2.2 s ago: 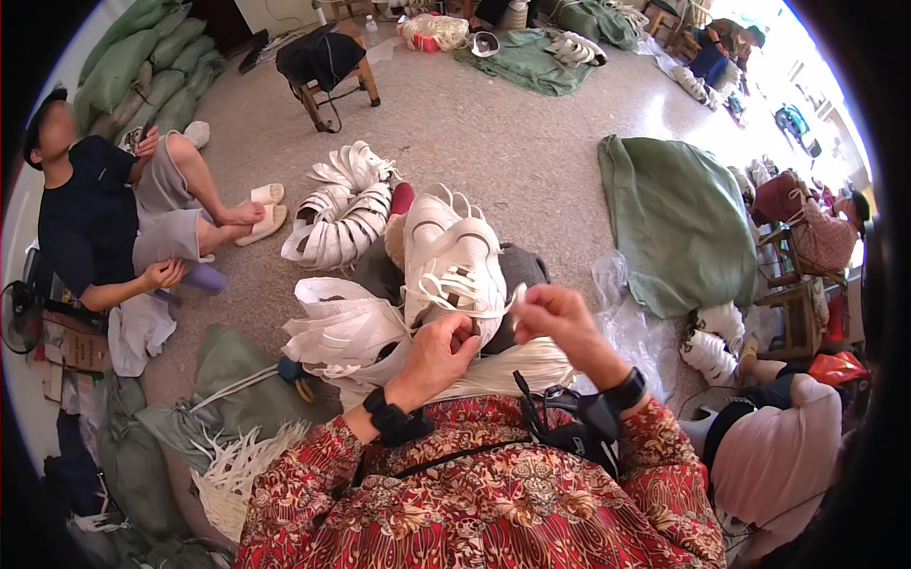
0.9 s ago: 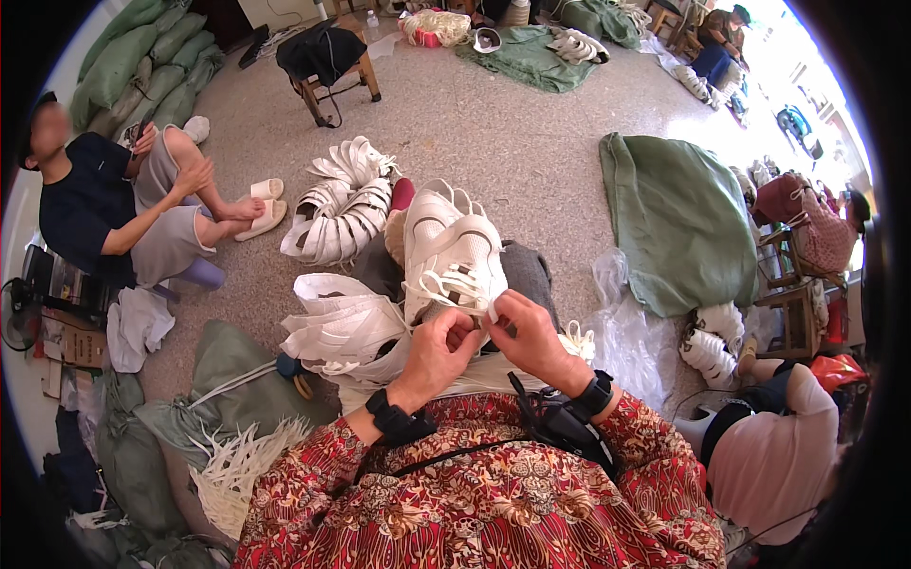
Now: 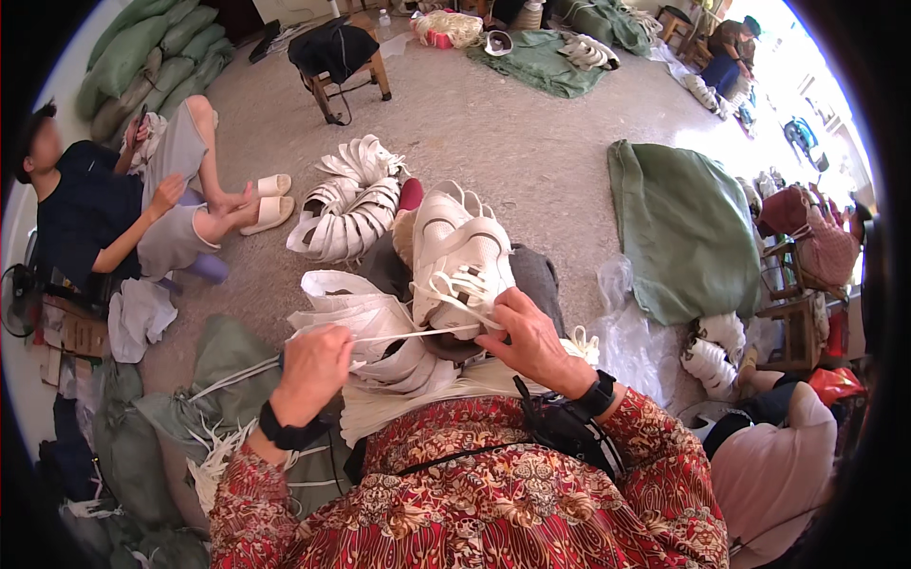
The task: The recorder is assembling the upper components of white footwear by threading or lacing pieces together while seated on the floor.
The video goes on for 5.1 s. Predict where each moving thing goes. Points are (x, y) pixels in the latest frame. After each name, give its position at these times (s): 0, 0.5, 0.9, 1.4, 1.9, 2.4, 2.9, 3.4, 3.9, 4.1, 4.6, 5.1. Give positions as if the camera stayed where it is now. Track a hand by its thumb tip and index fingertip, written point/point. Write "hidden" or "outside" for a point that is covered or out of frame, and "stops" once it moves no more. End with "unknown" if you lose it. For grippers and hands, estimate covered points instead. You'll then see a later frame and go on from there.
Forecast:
flat white shoelace: (453, 310) (466, 299) (465, 293) (441, 295) (436, 297) (448, 276) (469, 290) (464, 280) (453, 272) (453, 271) (457, 287) (456, 294)
left hand: (352, 342)/(348, 345) (446, 306)/(451, 293) (428, 298)/(439, 288) (316, 260)/(322, 248) (327, 248)/(318, 251) (375, 259)/(370, 258) (438, 296)/(438, 298) (433, 296)/(434, 295) (436, 314)/(435, 302) (432, 312)/(433, 302) (430, 309)/(430, 299) (425, 279)/(428, 282)
right hand: (483, 341)/(499, 327) (494, 346)/(496, 334) (496, 314)/(492, 305) (493, 352)/(498, 344) (484, 311)/(485, 292) (490, 271)/(492, 275) (518, 247)/(511, 240) (491, 258)/(484, 247) (457, 313)/(463, 310) (447, 312)/(455, 309) (473, 330)/(482, 329) (492, 340)/(497, 340)

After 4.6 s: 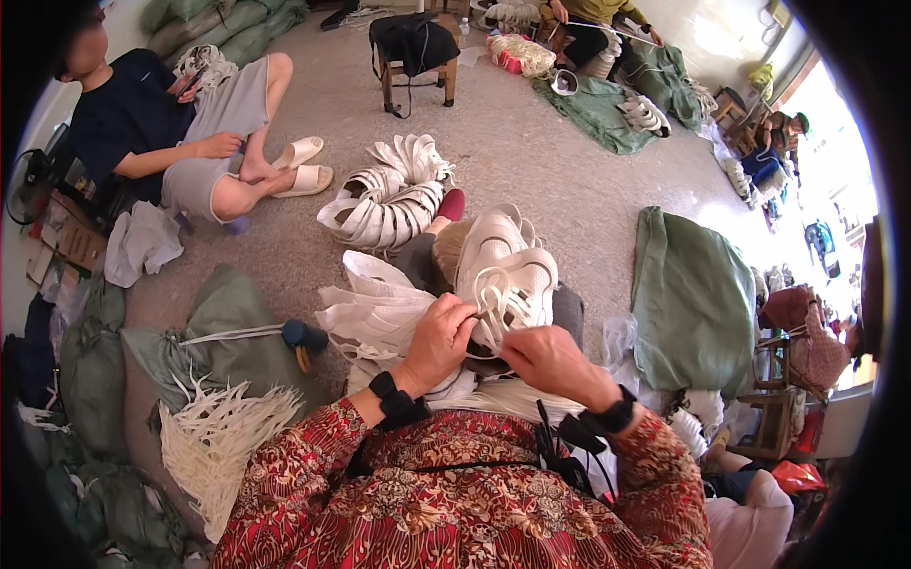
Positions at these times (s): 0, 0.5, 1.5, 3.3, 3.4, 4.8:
left hand: (471, 318)/(473, 309) (475, 289)/(475, 292) (470, 308)/(471, 292) (485, 284)/(480, 276) (480, 291)/(476, 282) (494, 398)/(493, 393)
right hand: (509, 348)/(515, 350) (529, 362)/(531, 363) (546, 336)/(550, 314) (541, 298)/(548, 276) (530, 307)/(540, 283) (547, 352)/(547, 352)

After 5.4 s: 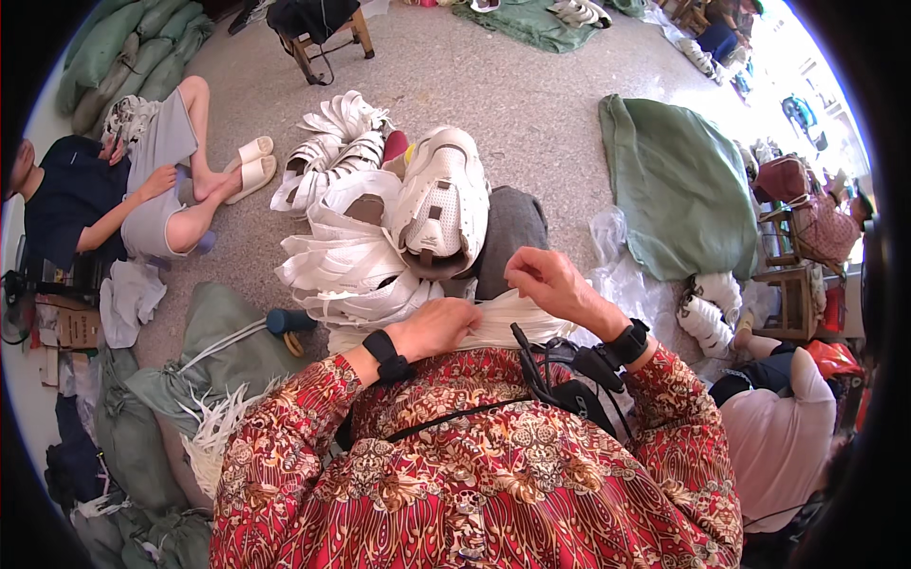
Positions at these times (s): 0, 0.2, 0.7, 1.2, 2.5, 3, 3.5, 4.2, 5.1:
white sneaker upper with brown tabs: (440, 211) (440, 211) (440, 211) (440, 211) (440, 211) (444, 198) (447, 203) (446, 198) (451, 194)
flat white shoelace: hidden (480, 325) (467, 342) (451, 317) (486, 237) (475, 240) (485, 240) (472, 211) (471, 218)
left hand: (470, 330)/(471, 323) (464, 322)/(465, 315) (452, 348)/(455, 345) (442, 313)/(445, 312) (332, 276)/(331, 275) (465, 233)/(457, 219) (467, 245)/(462, 220) (472, 241)/(470, 220) (475, 240)/(474, 220)
right hand: (513, 274)/(514, 275) (513, 277)/(513, 277) (487, 319)/(481, 316) (475, 301)/(468, 296) (649, 178)/(639, 181) (488, 227)/(483, 237) (491, 221)/(489, 227) (485, 206)/(487, 202) (482, 209)/(480, 205)

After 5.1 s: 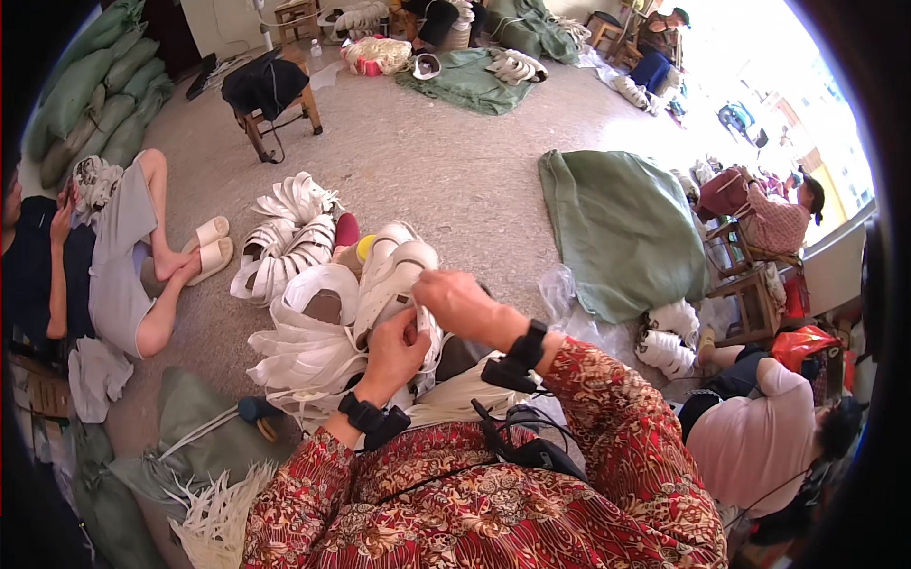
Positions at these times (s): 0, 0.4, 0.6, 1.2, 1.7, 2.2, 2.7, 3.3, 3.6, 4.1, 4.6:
flat white shoelace: (420, 313) (407, 314) (391, 309) (390, 313) (415, 316) (430, 345) (435, 338) (429, 330) (424, 323) (414, 319) (405, 316)
left hand: (426, 333)/(423, 314) (417, 337)/(415, 328) (393, 324)/(395, 324) (376, 325)/(371, 329) (411, 335)/(416, 327) (423, 362)/(429, 364) (434, 356)/(432, 352) (417, 329)/(419, 327) (375, 319)/(378, 318) (395, 320)/(394, 318) (394, 283)/(381, 267)
right hand: (429, 303)/(427, 300) (409, 304)/(418, 302) (406, 314)/(422, 311) (406, 316)/(414, 312) (423, 296)/(409, 290) (442, 343)/(445, 354) (453, 341)/(450, 339) (448, 334)/(438, 325) (471, 321)/(468, 313) (426, 322)/(425, 315) (418, 327)/(418, 325)

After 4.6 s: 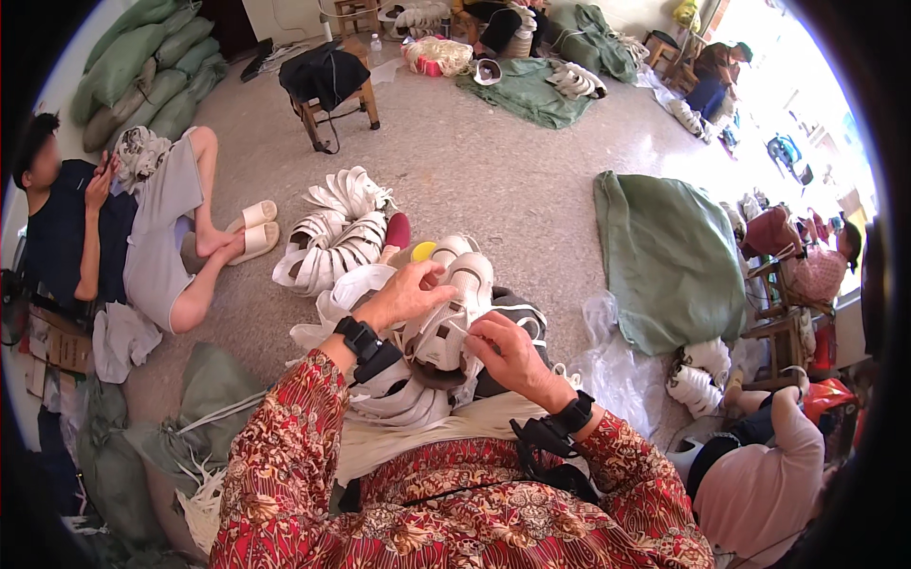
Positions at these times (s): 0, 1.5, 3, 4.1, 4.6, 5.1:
flat white shoelace: (463, 327) (463, 313) (449, 296) (449, 307) (435, 279) (498, 280)
left hand: (454, 291)/(442, 273) (454, 312)/(461, 295) (446, 290)/(462, 288) (435, 301)/(435, 309) (403, 288)/(414, 290) (420, 301)/(426, 303)
right hand: (474, 341)/(474, 338) (473, 315)/(474, 319) (451, 309)/(453, 302) (459, 332)/(476, 304) (459, 285)/(458, 283) (598, 239)/(581, 241)

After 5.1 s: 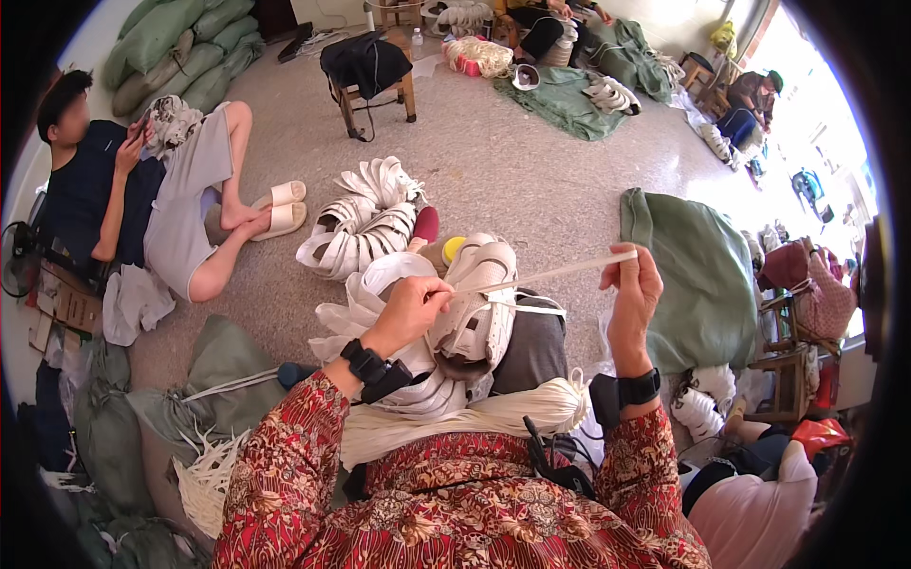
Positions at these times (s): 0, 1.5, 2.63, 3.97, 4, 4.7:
white sneaker upper with brown tabs: (475, 310) (487, 309) (488, 291) (486, 310) (486, 311) (477, 302)
flat white shoelace: (527, 280) (520, 296) (510, 291) (500, 295) (496, 297) (490, 296)
left hand: (447, 293)/(452, 296) (452, 307)/(459, 290) (452, 297)/(453, 295) (472, 325)/(470, 323) (472, 327)/(470, 324) (445, 323)/(447, 314)
right hand: (626, 250)/(610, 250) (485, 340)/(494, 317) (460, 304)/(462, 303) (529, 305)/(525, 302) (518, 305)/(515, 303) (460, 329)/(460, 325)

